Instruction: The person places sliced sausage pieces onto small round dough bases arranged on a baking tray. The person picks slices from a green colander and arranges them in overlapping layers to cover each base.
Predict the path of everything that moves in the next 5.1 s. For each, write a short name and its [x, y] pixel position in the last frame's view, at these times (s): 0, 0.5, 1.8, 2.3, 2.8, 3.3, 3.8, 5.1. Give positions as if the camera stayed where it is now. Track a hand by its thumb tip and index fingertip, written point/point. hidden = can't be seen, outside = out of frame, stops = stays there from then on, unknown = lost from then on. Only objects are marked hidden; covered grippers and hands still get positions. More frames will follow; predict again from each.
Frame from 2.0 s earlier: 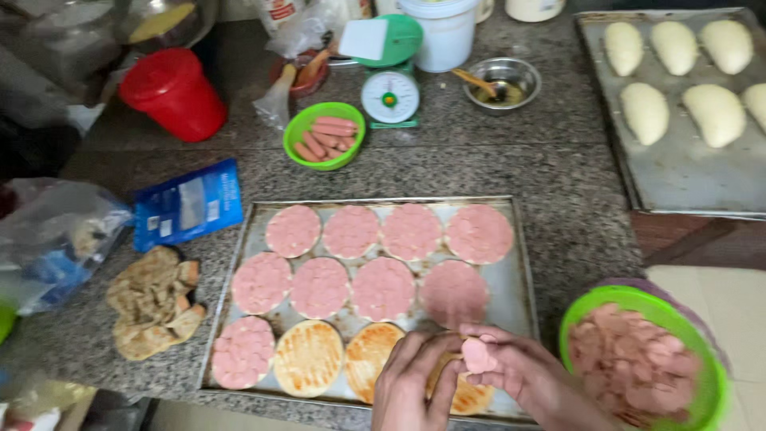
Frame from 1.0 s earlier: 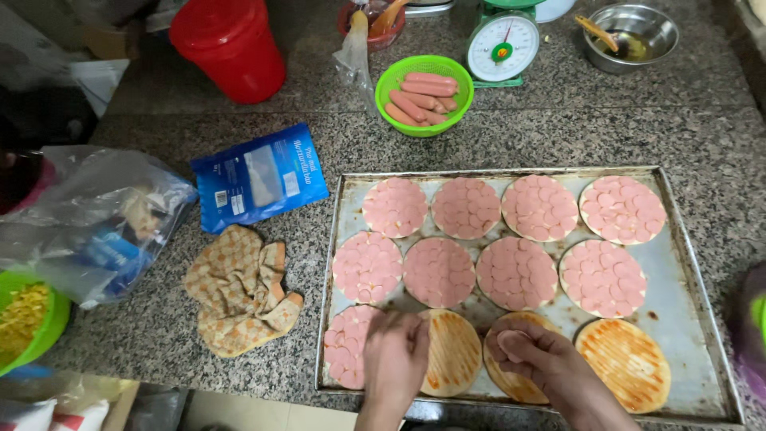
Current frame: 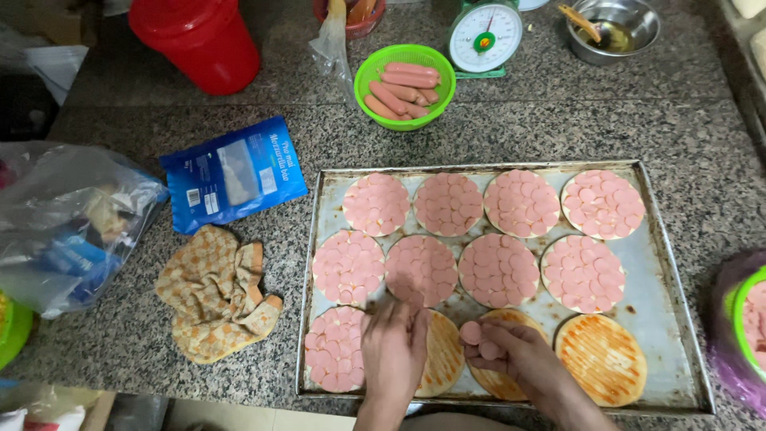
handful of sausage slices: [483, 342] [469, 354] [479, 334] [467, 348] [480, 345] [473, 349] [464, 358] [467, 382]
left hand: [426, 312]/[413, 326] [449, 343]/[448, 334] [423, 326]/[414, 335] [453, 346]/[451, 336] [397, 340]/[393, 356] [422, 347]/[417, 355] [441, 358]/[441, 358] [442, 373]/[439, 375]
right hand: [483, 329]/[471, 329] [463, 339]/[449, 349] [469, 332]/[470, 331] [460, 333]/[457, 344] [477, 326]/[492, 353] [469, 336]/[477, 351] [452, 351]/[471, 364] [459, 368]/[444, 370]

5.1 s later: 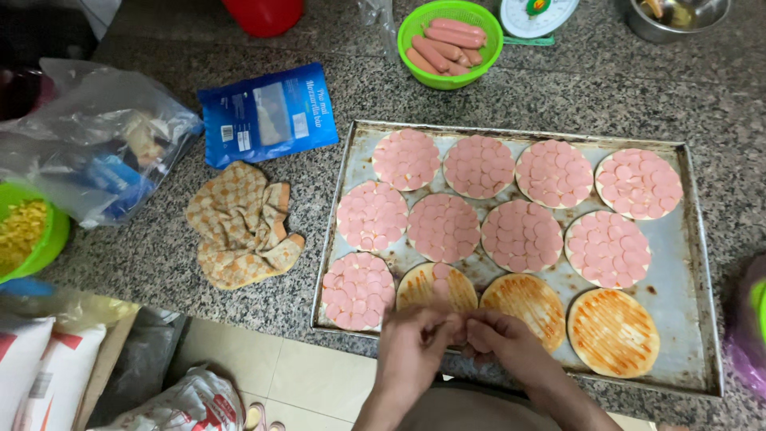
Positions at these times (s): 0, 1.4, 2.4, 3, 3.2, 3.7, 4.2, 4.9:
handful of sausage slices: [476, 339] [483, 323] [480, 293] [471, 294] [461, 298] [467, 296] [463, 297] [457, 308]
left hand: [456, 321]/[452, 324] [463, 311]/[457, 312] [421, 266]/[420, 263] [440, 263]/[441, 265] [446, 284]/[448, 280] [419, 276]/[424, 272] [409, 266]/[397, 251] [413, 288]/[411, 283]
right hand: [471, 324]/[455, 325] [472, 303]/[473, 313] [477, 287]/[469, 286] [472, 286]/[460, 289] [463, 292]/[456, 300] [459, 293]/[456, 300] [455, 293]/[451, 298] [458, 309]/[447, 295]

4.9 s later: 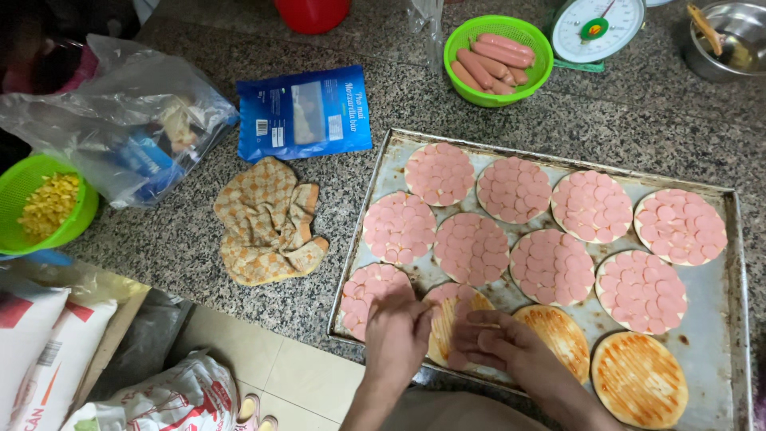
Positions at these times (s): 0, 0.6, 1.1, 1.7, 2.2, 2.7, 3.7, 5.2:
handful of sausage slices: [479, 335] [481, 337] [481, 344] [481, 346] [484, 346] [488, 328] [477, 342] [492, 322]
left hand: [437, 310]/[434, 304] [431, 303]/[418, 310] [463, 337]/[467, 319] [461, 342]/[466, 329] [467, 345]/[465, 342] [433, 317]/[426, 328] [467, 336]/[454, 346] [425, 322]/[414, 343]
right hand: [481, 336]/[469, 319] [473, 332]/[465, 331] [477, 331]/[467, 336] [475, 336]/[471, 342] [476, 332]/[463, 335] [494, 320]/[481, 323] [474, 328]/[468, 336] [491, 314]/[491, 325]

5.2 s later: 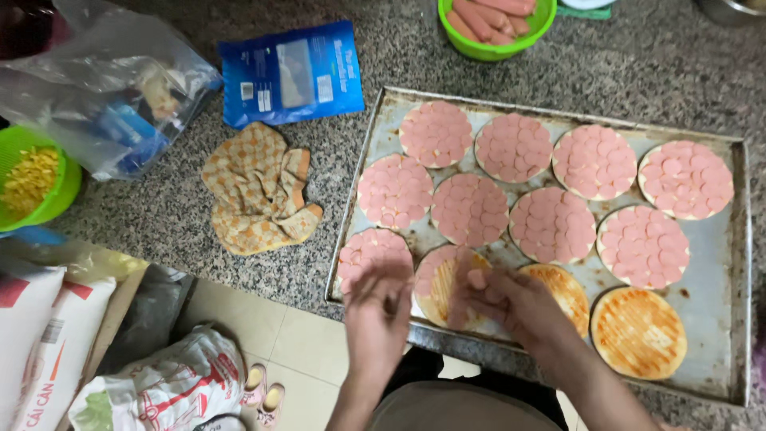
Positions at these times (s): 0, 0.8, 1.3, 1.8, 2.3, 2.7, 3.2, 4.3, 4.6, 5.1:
handful of sausage slices: [481, 283] [480, 300] [459, 305] [462, 294] [452, 302] [472, 298] [483, 297] [491, 293] [490, 289] [474, 286]
left hand: [412, 284]/[402, 305] [423, 292]/[416, 282] [445, 308]/[448, 293] [451, 315]/[447, 309] [443, 306]/[442, 293] [404, 292]/[404, 275] [431, 302]/[419, 296] [439, 262]/[449, 248] [440, 259]/[436, 257] [457, 273]/[460, 271]
right hand: [480, 275]/[480, 285] [483, 287]/[465, 292] [457, 296]/[445, 299] [469, 274]/[456, 266] [454, 305]/[446, 297] [470, 297]/[458, 290] [480, 294]/[474, 282] [492, 292]/[477, 281] [487, 287]/[480, 279] [490, 278]/[475, 284]

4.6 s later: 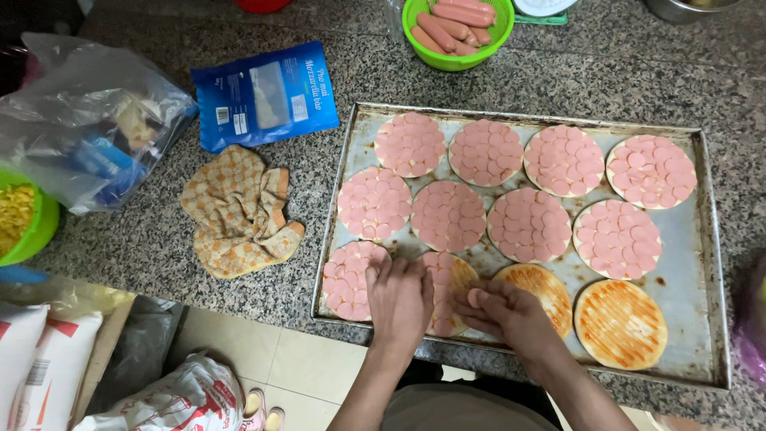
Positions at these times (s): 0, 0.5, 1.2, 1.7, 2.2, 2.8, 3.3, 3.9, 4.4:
left hand: [427, 272]/[422, 270] [443, 285]/[446, 282] [430, 286]/[427, 294] [429, 290]/[416, 266] [449, 299]/[441, 291] [636, 363]/[624, 357] [647, 371]/[630, 366] [648, 377]/[637, 366] [634, 379]/[629, 371]
right hand: [474, 296]/[467, 289] [477, 286]/[463, 294] [478, 290]/[462, 294] [479, 293]/[464, 296] [601, 294]/[580, 297] outside outside/[762, 290] [765, 349]/outside outside

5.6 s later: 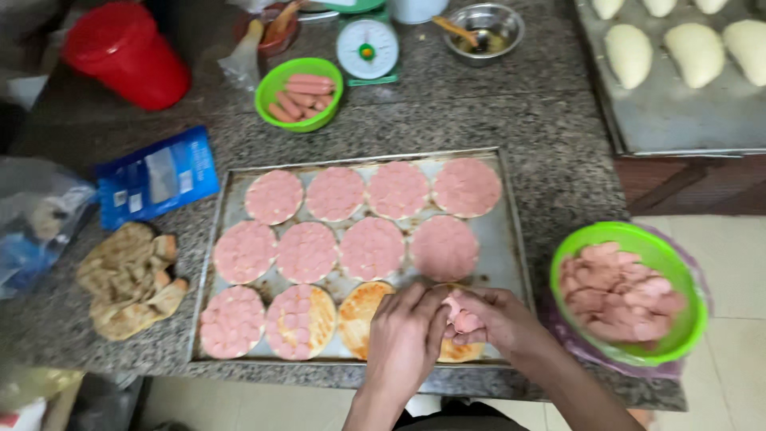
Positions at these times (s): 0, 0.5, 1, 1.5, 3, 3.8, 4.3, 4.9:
handful of sausage slices: [462, 316] [355, 329] [341, 335] [339, 353] [325, 334] [312, 337] [324, 330] [319, 334]
left hand: [446, 306]/[450, 290] [313, 321]/[306, 339] [276, 343]/[287, 337] [284, 336]/[281, 325] [276, 317]/[275, 314] [256, 316]/[252, 340] [272, 329]/[273, 334] [270, 329]/[272, 323]
right hand: [454, 295]/[444, 303] [348, 311]/[346, 319] [335, 323]/[330, 321] [331, 341]/[326, 341] [319, 331]/[321, 322] [304, 332]/[297, 328] [324, 322]/[318, 324] [311, 332]/[311, 322]

